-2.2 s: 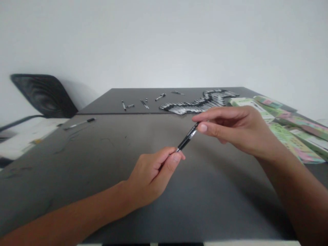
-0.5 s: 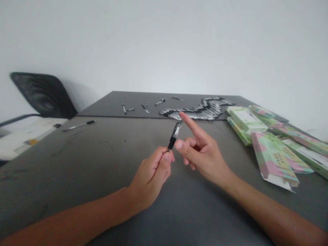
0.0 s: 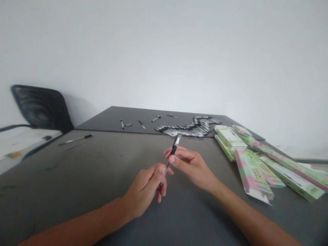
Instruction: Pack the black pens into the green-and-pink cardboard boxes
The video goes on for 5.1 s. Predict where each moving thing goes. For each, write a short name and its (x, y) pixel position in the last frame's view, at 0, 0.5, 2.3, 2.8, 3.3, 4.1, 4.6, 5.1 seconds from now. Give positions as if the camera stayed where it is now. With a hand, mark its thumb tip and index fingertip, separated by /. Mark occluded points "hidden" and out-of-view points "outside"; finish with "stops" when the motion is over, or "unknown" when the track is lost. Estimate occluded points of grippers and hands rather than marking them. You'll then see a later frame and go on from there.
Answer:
black capped pen: (172, 154) (212, 119) (213, 118) hidden hidden hidden hidden hidden
left hand: (164, 165)/(170, 178) (161, 160)/(165, 173) unknown
right hand: (170, 158)/(167, 163) (214, 121)/(207, 125) (213, 120)/(214, 119) (213, 115)/(213, 113) (207, 111)/(204, 110) (150, 134)/(151, 130) (145, 127)/(147, 125) (144, 125)/(146, 123)

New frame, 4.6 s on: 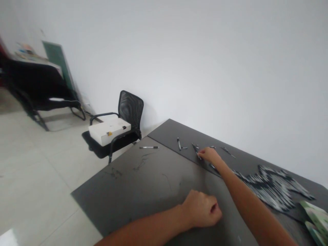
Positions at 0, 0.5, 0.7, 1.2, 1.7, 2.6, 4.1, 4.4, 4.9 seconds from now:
pen barrel with black grip: (209, 150) (209, 150) (209, 150) (209, 150) (209, 150) (209, 151) (217, 201) (224, 212) (224, 220)
thin ink refill: (196, 152) (197, 153) (200, 155) (200, 176) (197, 169) (201, 171) (212, 185) (220, 195) (235, 222)
left hand: (218, 212)/(214, 211) (218, 214)/(214, 214) (218, 214)/(215, 216) (201, 172)/(206, 179) (198, 171)/(201, 182) (201, 175)/(204, 186) (212, 186)/(212, 195) (221, 199)/(216, 208) (232, 214)/(225, 230)
right hand: (197, 156)/(199, 153) (197, 152)/(198, 150) (198, 154)/(200, 153) (202, 187)/(201, 192) (214, 150)/(214, 149) (209, 155)/(209, 153) (215, 208)/(214, 206) (218, 220)/(219, 220) (235, 218)/(222, 211)

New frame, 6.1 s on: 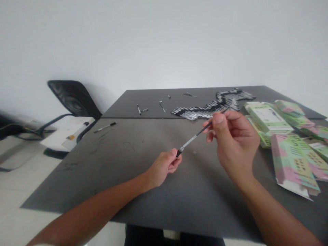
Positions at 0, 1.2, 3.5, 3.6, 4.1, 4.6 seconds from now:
pen barrel with black grip: (177, 155) (174, 145) (163, 132) (163, 132) (162, 131) (153, 131)
clear pen cap with black clip: hidden hidden (191, 94) (190, 93) (189, 88) (160, 125)
left hand: (176, 149)/(173, 165) (172, 143)/(172, 158) (158, 133)/(165, 147) (158, 132)/(165, 146) (158, 132)/(163, 146) (158, 126)/(161, 127)
right hand: (216, 114)/(214, 119) (185, 137)/(182, 124) (189, 92)/(190, 89) (189, 93)/(191, 91) (188, 91)/(190, 89) (159, 124)/(164, 124)

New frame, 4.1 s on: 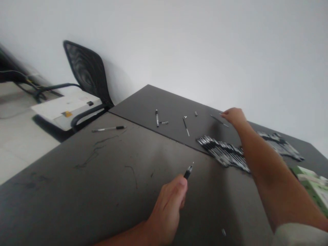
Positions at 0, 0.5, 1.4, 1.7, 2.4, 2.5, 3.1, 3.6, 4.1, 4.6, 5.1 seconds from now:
pen barrel with black grip: (186, 176) (174, 172) (194, 188) (201, 196) (200, 194) (197, 194) (198, 205) (202, 213) outside outside outside
clear pen cap with black clip: (223, 113) (187, 170) hidden hidden hidden hidden hidden (214, 232) outside outside outside
silver pen tip cone: (186, 117) (186, 117) (186, 117) (186, 117) (185, 117) (185, 117) (264, 224) outside hidden hidden hidden
left hand: (182, 179)/(180, 201) (188, 175)/(185, 169) (197, 189)/(200, 195) (199, 196)/(202, 198) (198, 194)/(200, 197) (197, 193)/(199, 199) (209, 212)/(201, 217) outside/(213, 234) outside outside outside
right hand: (220, 115)/(222, 113) (191, 173)/(193, 169) (187, 117)/(187, 113) (186, 118)/(187, 116) (184, 118)/(185, 115) (184, 117)/(185, 114) (254, 210)/(230, 187) outside/(241, 227) outside outside outside

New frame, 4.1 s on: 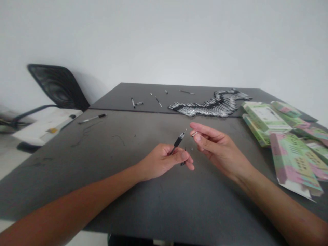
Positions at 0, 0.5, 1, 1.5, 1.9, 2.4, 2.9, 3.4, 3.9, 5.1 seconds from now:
pen barrel with black grip: (176, 145) (184, 157) (184, 156) (184, 156) (184, 156) (185, 156) (183, 155) (184, 156) (184, 158) (175, 147)
clear pen cap with black clip: (183, 159) (189, 171) (188, 174) (187, 176) (187, 175) (189, 178) (188, 177) (189, 180) (190, 183) (185, 168)
silver pen tip cone: (194, 133) (200, 139) (202, 140) (196, 144) (195, 143) (195, 146) (191, 142) (191, 143) (190, 143) (179, 131)
left hand: (191, 152)/(192, 166) (202, 166)/(193, 182) (199, 164)/(192, 181) (200, 164)/(191, 180) (201, 163)/(191, 178) (202, 165)/(192, 181) (199, 162)/(193, 179) (202, 164)/(194, 183) (203, 167)/(195, 185) (192, 152)/(191, 170)
right hand: (195, 137)/(192, 126) (200, 140)/(196, 125) (203, 141)/(200, 126) (196, 144)/(194, 131) (190, 149)/(185, 133) (196, 146)/(187, 136) (195, 139)/(178, 134) (190, 144)/(178, 141) (189, 146)/(178, 143) (217, 133)/(183, 135)

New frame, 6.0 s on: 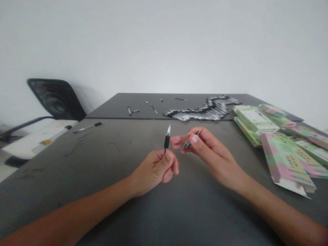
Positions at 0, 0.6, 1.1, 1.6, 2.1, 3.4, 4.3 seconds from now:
pen barrel with black grip: (166, 146) (181, 156) (181, 156) (183, 158) (188, 161) (179, 149) (241, 110)
clear pen cap with black clip: (191, 140) (198, 132) (198, 138) (196, 144) (202, 149) (185, 135) (242, 95)
silver pen tip cone: (169, 130) (191, 143) (190, 145) (192, 147) hidden hidden hidden
left hand: (174, 149)/(174, 172) (184, 158)/(173, 174) (181, 157)/(176, 176) (182, 159)/(179, 177) (187, 163)/(186, 182) (178, 151)/(180, 169) (165, 139)/(173, 165)
right hand: (192, 136)/(187, 141) (204, 130)/(191, 129) (203, 134)/(195, 133) (200, 136)/(195, 140) (233, 115)/(190, 114) (176, 155)/(163, 149) (243, 101)/(231, 107)

